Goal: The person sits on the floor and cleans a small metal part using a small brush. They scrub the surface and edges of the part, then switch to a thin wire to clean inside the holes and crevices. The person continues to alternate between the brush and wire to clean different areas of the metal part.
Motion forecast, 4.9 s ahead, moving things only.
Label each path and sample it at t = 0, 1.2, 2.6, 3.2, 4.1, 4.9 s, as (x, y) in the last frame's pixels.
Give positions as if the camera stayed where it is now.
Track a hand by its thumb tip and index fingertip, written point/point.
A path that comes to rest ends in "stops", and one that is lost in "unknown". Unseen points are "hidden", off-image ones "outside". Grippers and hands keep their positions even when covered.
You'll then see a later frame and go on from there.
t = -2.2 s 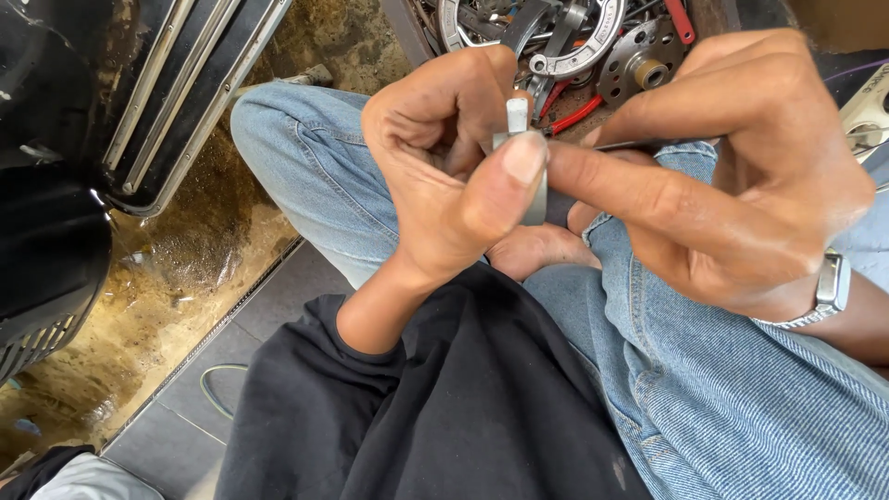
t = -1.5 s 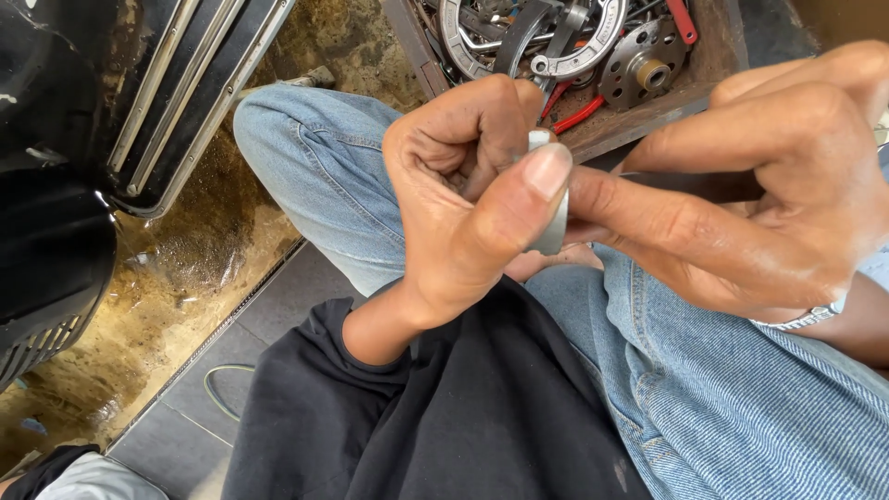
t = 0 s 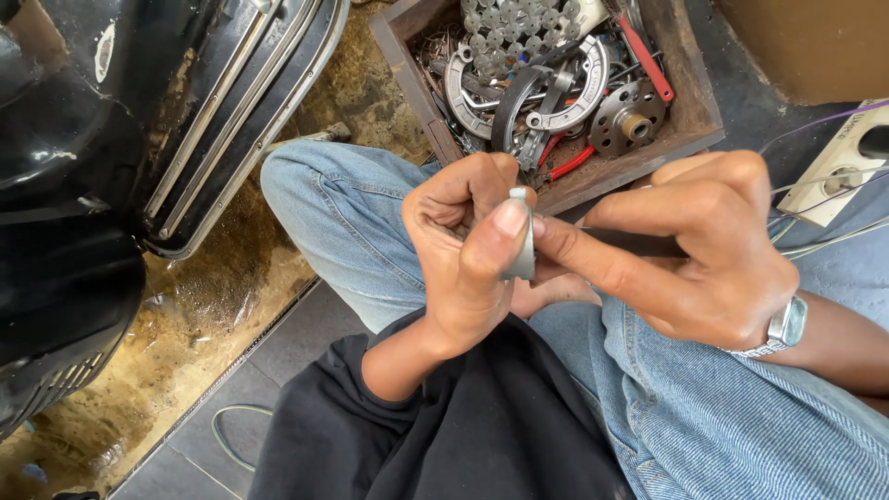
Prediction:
gray metal spring hose clamp: (521, 244) (511, 248) (489, 252) (491, 329) (525, 308) (579, 313)
thin flat dark metal blade: (632, 243) (622, 240) (590, 236) (655, 182) (626, 302) (638, 288)
left hand: (511, 211)/(479, 241) (506, 222)/(468, 245) (464, 229)/(464, 238) (460, 379)/(489, 262) (552, 358)/(513, 275) (566, 332)/(546, 288)
right hand: (559, 240)/(548, 235) (558, 255)/(533, 239) (635, 223)/(630, 227) (675, 178)/(700, 138) (652, 300)/(671, 317) (613, 232)/(674, 257)

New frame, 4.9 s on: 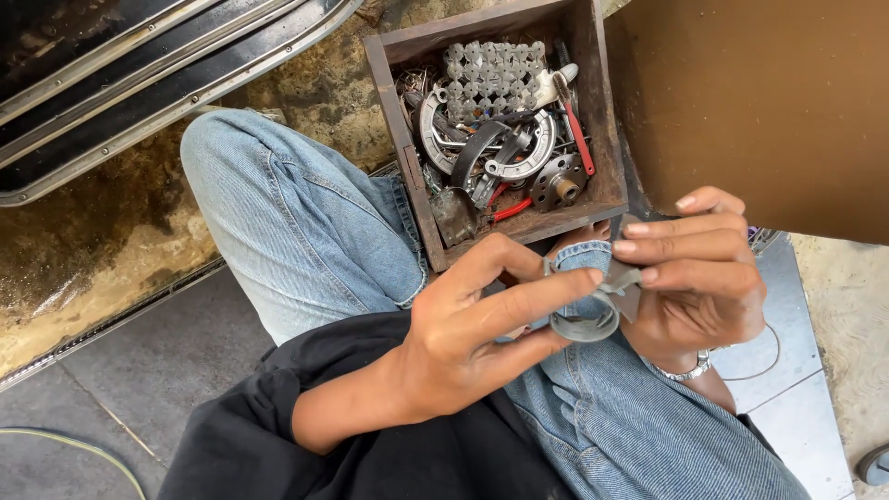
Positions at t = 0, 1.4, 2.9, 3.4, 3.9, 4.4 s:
gray metal spring hose clamp: (586, 311) (610, 337) (674, 296) (675, 318) (657, 302) (634, 300)
thin flat dark metal blade: (626, 297) hidden hidden hidden (674, 217) (659, 217)
left hand: (572, 328)/(586, 280) (601, 355)/(597, 288) (660, 342)/(685, 246) (681, 370)/(692, 275) (660, 364)/(666, 257) (649, 357)/(645, 256)
right hand: (611, 254)/(657, 275) (625, 330)/(618, 278) (676, 249)/(714, 241) (655, 289)/(709, 272) (661, 254)/(697, 258) (648, 262)/(673, 264)

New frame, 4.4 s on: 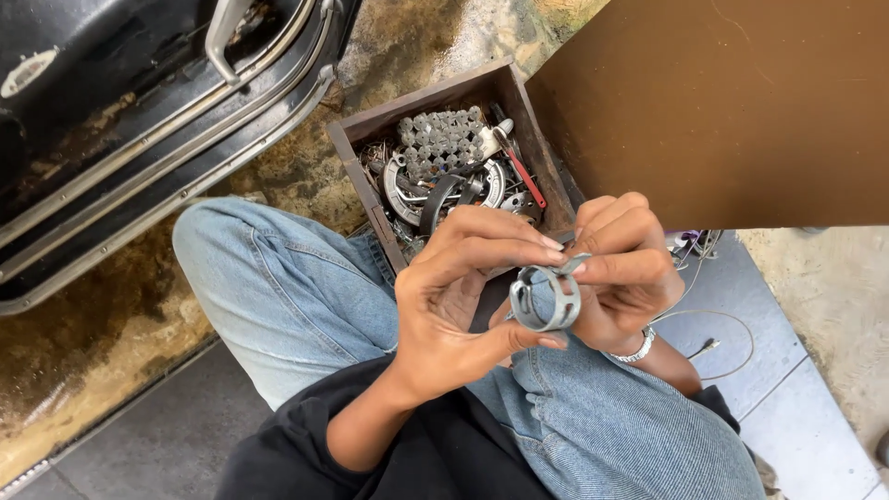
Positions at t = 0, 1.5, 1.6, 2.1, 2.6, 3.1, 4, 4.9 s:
gray metal spring hose clamp: (546, 297) (575, 309) (576, 309) (568, 306) (564, 309) (561, 315) (560, 335) (563, 336)
left hand: (566, 342)/(546, 262) (589, 341)/(573, 273) (588, 337)/(574, 273) (581, 329)/(565, 272) (579, 327)/(561, 274) (575, 328)/(559, 285) (554, 349)/(570, 309) (558, 352)/(567, 310)
right hand: (565, 274)/(582, 272) (571, 287)/(609, 265) (571, 287)/(608, 265) (565, 287)/(603, 266) (561, 292)/(595, 270) (555, 296)/(587, 269) (572, 310)/(597, 284) (569, 323)/(611, 299)

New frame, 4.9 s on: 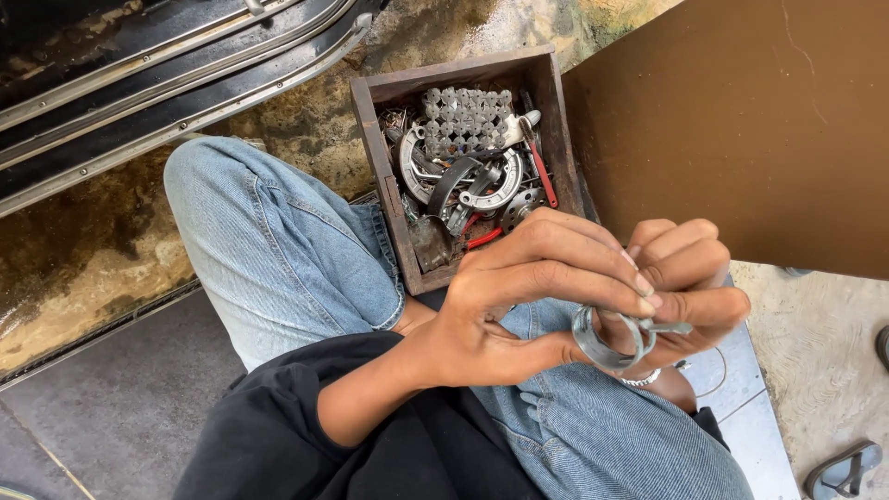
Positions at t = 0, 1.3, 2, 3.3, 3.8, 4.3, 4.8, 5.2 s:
gray metal spring hose clamp: (614, 337) (604, 314) (596, 307) (603, 327) (613, 325) (600, 333) (598, 336) (597, 327)
left hand: (603, 353)/(625, 311) (592, 337)/(617, 290) (580, 331)/(607, 282) (601, 354)/(640, 302) (628, 374)/(617, 295) (612, 375)/(610, 303) (597, 367)/(606, 305) (614, 364)/(601, 297)
right hand: (608, 324)/(657, 305) (593, 304)/(644, 297) (592, 294)/(626, 291) (603, 306)/(660, 291) (626, 315)/(675, 305) (615, 313)/(648, 302) (605, 322)/(634, 296) (610, 316)/(652, 301)

